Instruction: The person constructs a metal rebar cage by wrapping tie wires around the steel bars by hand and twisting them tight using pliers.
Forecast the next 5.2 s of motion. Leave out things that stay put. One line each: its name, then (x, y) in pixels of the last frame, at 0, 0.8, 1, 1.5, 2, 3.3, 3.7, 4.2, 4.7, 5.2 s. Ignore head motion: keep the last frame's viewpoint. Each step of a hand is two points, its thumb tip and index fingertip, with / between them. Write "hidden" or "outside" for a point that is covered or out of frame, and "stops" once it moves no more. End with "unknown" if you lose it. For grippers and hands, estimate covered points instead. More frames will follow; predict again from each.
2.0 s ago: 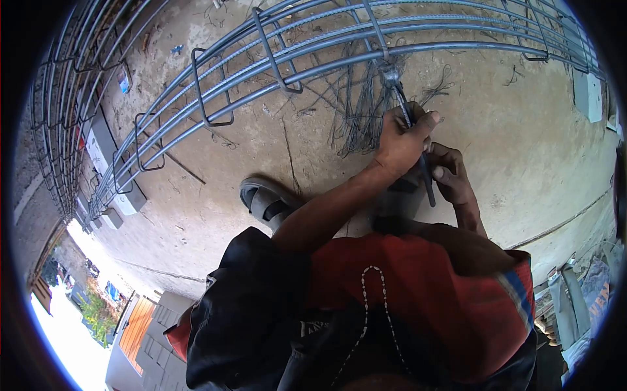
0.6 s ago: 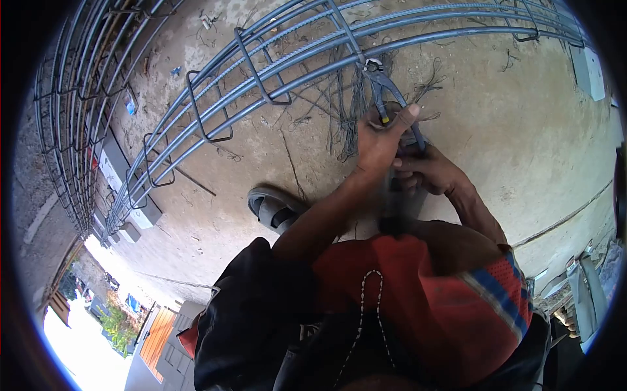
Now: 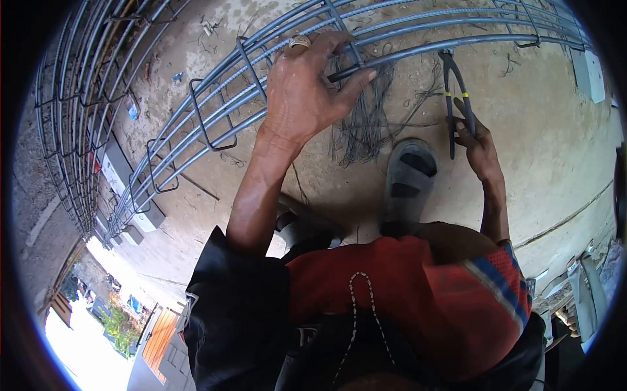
thin tie wire: (423, 101) (405, 136) (409, 134) (410, 138) (402, 142) (405, 93) (441, 3) outside outside (338, 2)
left hand: (362, 69)/(349, 37) (392, 148)/(392, 141) (367, 145)/(366, 142) (295, 27)/(290, 8) (322, 7)/outside outside/(326, 5) outside outside outside (308, 2)/outside
right hand: (462, 121)/(467, 101) (437, 138)/(428, 126) (453, 127)/(450, 115) (432, 151)/(425, 141) (418, 150)/(412, 141) (417, 91)/(417, 81) outside outside outside outside

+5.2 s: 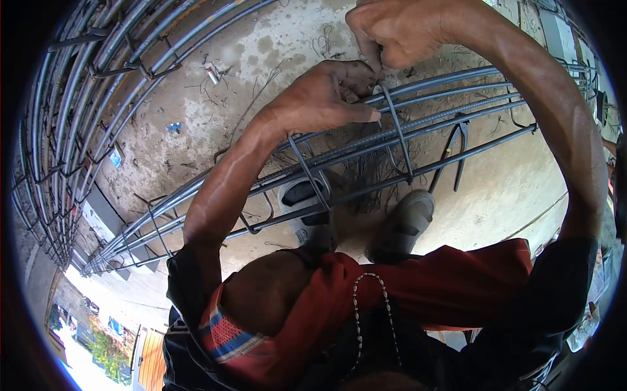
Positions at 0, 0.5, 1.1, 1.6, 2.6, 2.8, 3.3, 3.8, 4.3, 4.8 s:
thin tie wire: (378, 78) (390, 82) (386, 100) (381, 89) (379, 85) (377, 80) (364, 70) (374, 76) (382, 77) (377, 102)
left hand: (381, 112)/(369, 82) (375, 111)/(373, 86) (380, 109)/(382, 90) (387, 103)/(378, 98) (383, 103)/(374, 100) (382, 104)/(374, 99) (378, 87)/(368, 80) (386, 92)/(378, 87) (388, 91)/(380, 88) (362, 114)/(368, 95)
right hand: (385, 57)/(386, 53) (414, 76)/(417, 60) (409, 120)/(400, 108) (403, 101)/(397, 83) (404, 103)/(393, 103) (405, 96)/(394, 95) (395, 70)/(387, 66) (390, 144)/(371, 130) (386, 137)/(376, 121) (384, 107)/(383, 99)

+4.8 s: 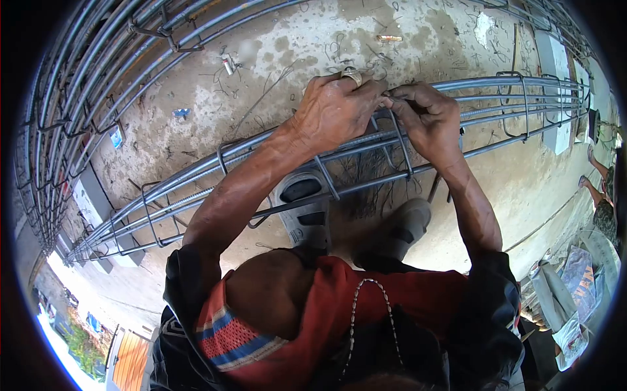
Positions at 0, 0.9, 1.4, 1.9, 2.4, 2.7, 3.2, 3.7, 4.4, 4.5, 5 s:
pincer pliers with yellow-banded handles: (437, 181) (437, 181) (437, 181) (437, 181) (437, 181) (437, 181) (456, 167) (483, 216) (404, 50) (399, 51) (376, 56)
thin tie wire: (385, 93) (374, 87) (375, 85) (381, 83) (369, 87) (385, 86) (379, 85) (379, 85) (379, 85) (379, 85) (369, 91)
left hand: (370, 108)/(376, 91) (371, 111)/(374, 86) (365, 108)/(368, 98) (380, 107)/(370, 98) (374, 108)/(362, 106) (378, 104)/(376, 89) (379, 106)/(369, 86) (379, 109)/(374, 88) stops
right hand: (390, 102)/(389, 95) (379, 95)/(385, 96) (399, 95)/(395, 92) (401, 84)/(393, 81) (406, 107)/(397, 103) (462, 154)/(468, 139) (446, 181)/(455, 166) (467, 230)/(465, 208) (492, 49)/(415, 22) (485, 47)/(409, 23) (449, 47)/(432, 14)

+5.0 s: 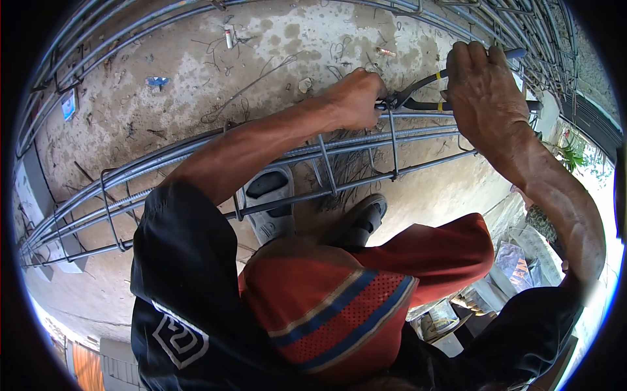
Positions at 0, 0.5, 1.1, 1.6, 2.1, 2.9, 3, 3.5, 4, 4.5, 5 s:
pincer pliers with yellow-banded handles: (439, 91) (440, 93) (444, 100) (446, 100) (459, 117) (445, 155) (446, 161) (425, 159) (441, 145) (440, 110) (444, 114)
left hand: (374, 112)/(381, 99) (376, 111)/(380, 94) (435, 128)/(427, 117) (432, 138)/(425, 119) (452, 118)/(446, 107) (446, 153)/(447, 138) (443, 157)/(449, 142) (424, 169)/(435, 159) (358, 107)/(362, 100) stops
right hand: (467, 91)/(462, 64) (465, 76)/(464, 68) (473, 112)/(493, 76) (555, 108)/(508, 66) (570, 157)/(508, 93) (518, 222)/(492, 180) (512, 198)/(470, 157) (434, 185)/(423, 188) (461, 175)/(456, 177) (503, 115)/(478, 78) (498, 127)/(473, 87)

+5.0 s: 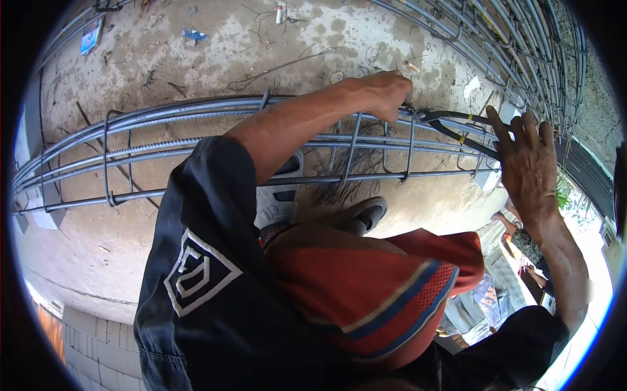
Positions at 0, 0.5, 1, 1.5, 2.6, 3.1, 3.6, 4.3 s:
pincer pliers with yellow-banded handles: (465, 129) (471, 138) (465, 127) (464, 127) (462, 127) (468, 121) (496, 105) (474, 134)
left hand: (385, 110)/(388, 103) (384, 111)/(389, 102) (385, 113)/(395, 102) (384, 111)/(397, 101) (425, 137)/(451, 102) (384, 113)/(400, 104) (450, 144)/(456, 115) (460, 146)/(477, 120)
right hand: (507, 149)/(493, 112) (514, 170)/(498, 128) (514, 159)/(493, 116) (520, 156)/(494, 112) (544, 168)/(528, 115) (526, 179)/(518, 136) (551, 129)/(493, 118) (549, 150)/(522, 124)

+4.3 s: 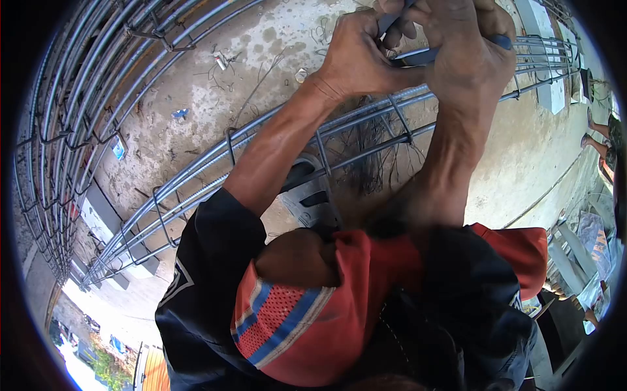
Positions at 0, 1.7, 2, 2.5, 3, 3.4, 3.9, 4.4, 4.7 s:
pincer pliers with yellow-banded handles: (407, 41) hidden (550, 105) (465, 151) (444, 133) stops
square steel stirrup: (170, 215) hidden hidden hidden hidden (232, 182) (177, 221) (172, 232) (172, 232)

